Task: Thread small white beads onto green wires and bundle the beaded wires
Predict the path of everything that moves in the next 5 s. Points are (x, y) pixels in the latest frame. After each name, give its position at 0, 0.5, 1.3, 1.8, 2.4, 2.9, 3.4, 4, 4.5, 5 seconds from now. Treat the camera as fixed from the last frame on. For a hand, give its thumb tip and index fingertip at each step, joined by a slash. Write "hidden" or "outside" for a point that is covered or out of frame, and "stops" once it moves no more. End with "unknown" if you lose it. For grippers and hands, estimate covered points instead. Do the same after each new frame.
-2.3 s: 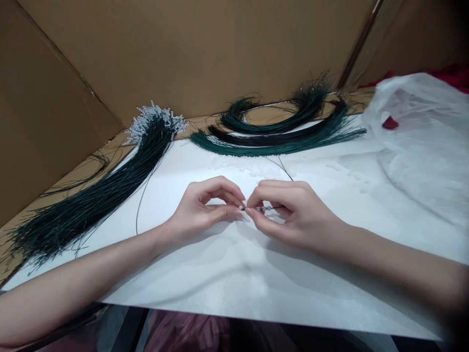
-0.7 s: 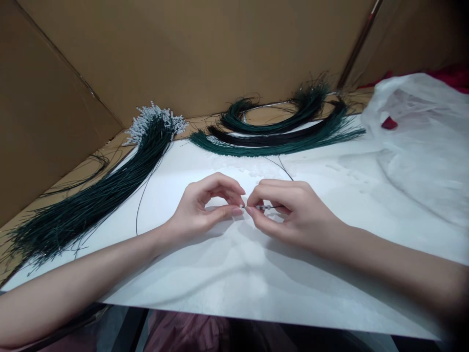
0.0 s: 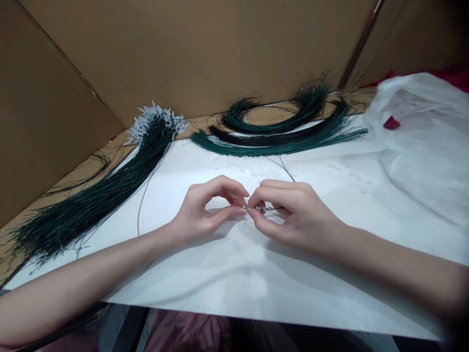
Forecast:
small white bead: hidden hidden hidden hidden hidden hidden (229, 162) (239, 203) stops
left hand: (247, 217)/(248, 198) (246, 211)/(248, 196) (243, 209)/(248, 197) (242, 209)/(245, 199) (225, 165)/(228, 164) (232, 166)/(230, 166) (231, 162)/(228, 165) (240, 205)/(237, 191) (242, 209)/(240, 195) (242, 208)/(240, 195)

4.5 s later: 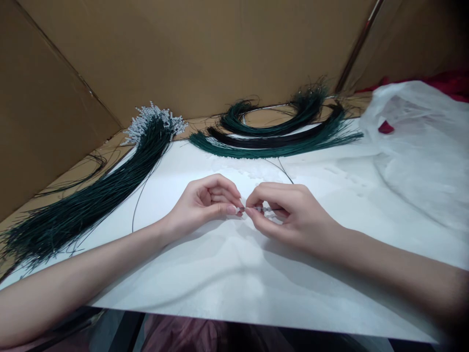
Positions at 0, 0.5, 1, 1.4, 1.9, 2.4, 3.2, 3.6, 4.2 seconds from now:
right hand: (253, 211)/(252, 218) (252, 213)/(251, 220) (252, 213)/(250, 220) (251, 213)/(249, 221) (252, 213)/(251, 220) (252, 213)/(251, 220) (252, 211)/(252, 219) (251, 211)/(251, 220) (257, 211)/(251, 204)

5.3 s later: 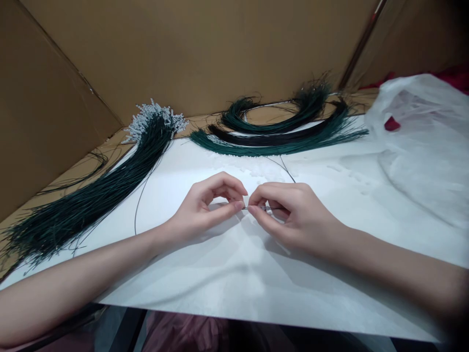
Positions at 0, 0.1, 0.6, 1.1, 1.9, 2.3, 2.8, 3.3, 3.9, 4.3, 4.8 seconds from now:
thin green wire with white beads: (295, 181) (294, 181) (294, 180) (295, 180) (286, 172) (286, 176) (287, 178) (287, 177) (283, 171) (279, 161) (280, 161)
left hand: (244, 206)/(245, 195) (244, 206)/(245, 195) (240, 197)/(244, 189) (245, 208)/(246, 196) (243, 187)/(239, 214) (249, 191)/(236, 214) (250, 192)/(234, 215) (246, 188)/(234, 217) (247, 190)/(234, 214) (249, 193)/(239, 216) (250, 195)/(235, 216)
right hand: (254, 207)/(255, 216) (254, 207)/(255, 216) (255, 206)/(254, 214) (253, 206)/(254, 214) (253, 200)/(253, 208) (253, 201)/(252, 208) (254, 202)/(252, 208) (252, 201)/(249, 209) (251, 202)/(254, 205) (252, 207)/(259, 198) (250, 207)/(261, 199)

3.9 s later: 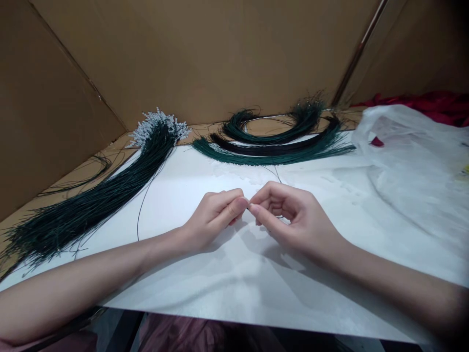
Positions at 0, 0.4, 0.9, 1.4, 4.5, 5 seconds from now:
thin green wire with white beads: (281, 182) (277, 173) (278, 173) (279, 169) hidden hidden
left hand: (248, 198)/(235, 220) (249, 201)/(239, 222) (250, 203)/(236, 222) (237, 175)/(227, 199) unknown
right hand: (251, 209)/(254, 212) (251, 214)/(259, 205) (250, 214)/(260, 206) (258, 189)/(263, 202) (231, 105)/(237, 118) (239, 128)/(242, 124)

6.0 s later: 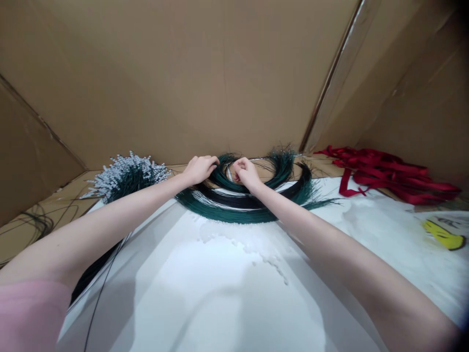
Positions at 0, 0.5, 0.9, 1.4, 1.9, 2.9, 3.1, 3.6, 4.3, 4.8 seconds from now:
thin green wire: (237, 166) (254, 164) (260, 163) (258, 160) (264, 162) (264, 242) (261, 266) (259, 275) (261, 283) (259, 282)
left hand: (216, 166)/(219, 165) (232, 155)/(227, 151) (231, 148)/(229, 150) (230, 147)/(228, 152) (229, 199)/(229, 199) (244, 235)/(244, 243) (236, 241)/(235, 253) (243, 264)/(234, 266) (252, 288)/(241, 288) (257, 295)/(244, 296)
right hand: (230, 163)/(231, 162) (251, 158)/(251, 159) (258, 157)/(256, 159) (260, 151)/(255, 153) (258, 165)/(266, 171) (266, 252)/(271, 251) (265, 268)/(271, 269) (260, 273)/(264, 282) (266, 282)/(275, 306) (259, 287)/(264, 299)

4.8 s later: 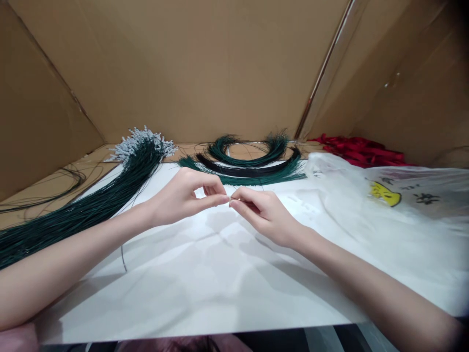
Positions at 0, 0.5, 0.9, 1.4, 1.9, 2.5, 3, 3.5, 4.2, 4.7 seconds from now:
thin green wire: (234, 198) (236, 199) (235, 200) (235, 199) (256, 193) (287, 197) (280, 201) stops
left hand: (230, 200)/(223, 205) (229, 202)/(224, 203) (231, 203)/(225, 205) (231, 202)/(224, 205) (237, 207)/(236, 205) (241, 211)/(239, 211) (239, 219)/(237, 216) stops
right hand: (234, 202)/(237, 213) (239, 200)/(238, 211) (236, 202)/(240, 213) (236, 201)/(239, 208) (254, 193)/(255, 202) (251, 211)/(253, 218) (250, 222)/(252, 229) stops

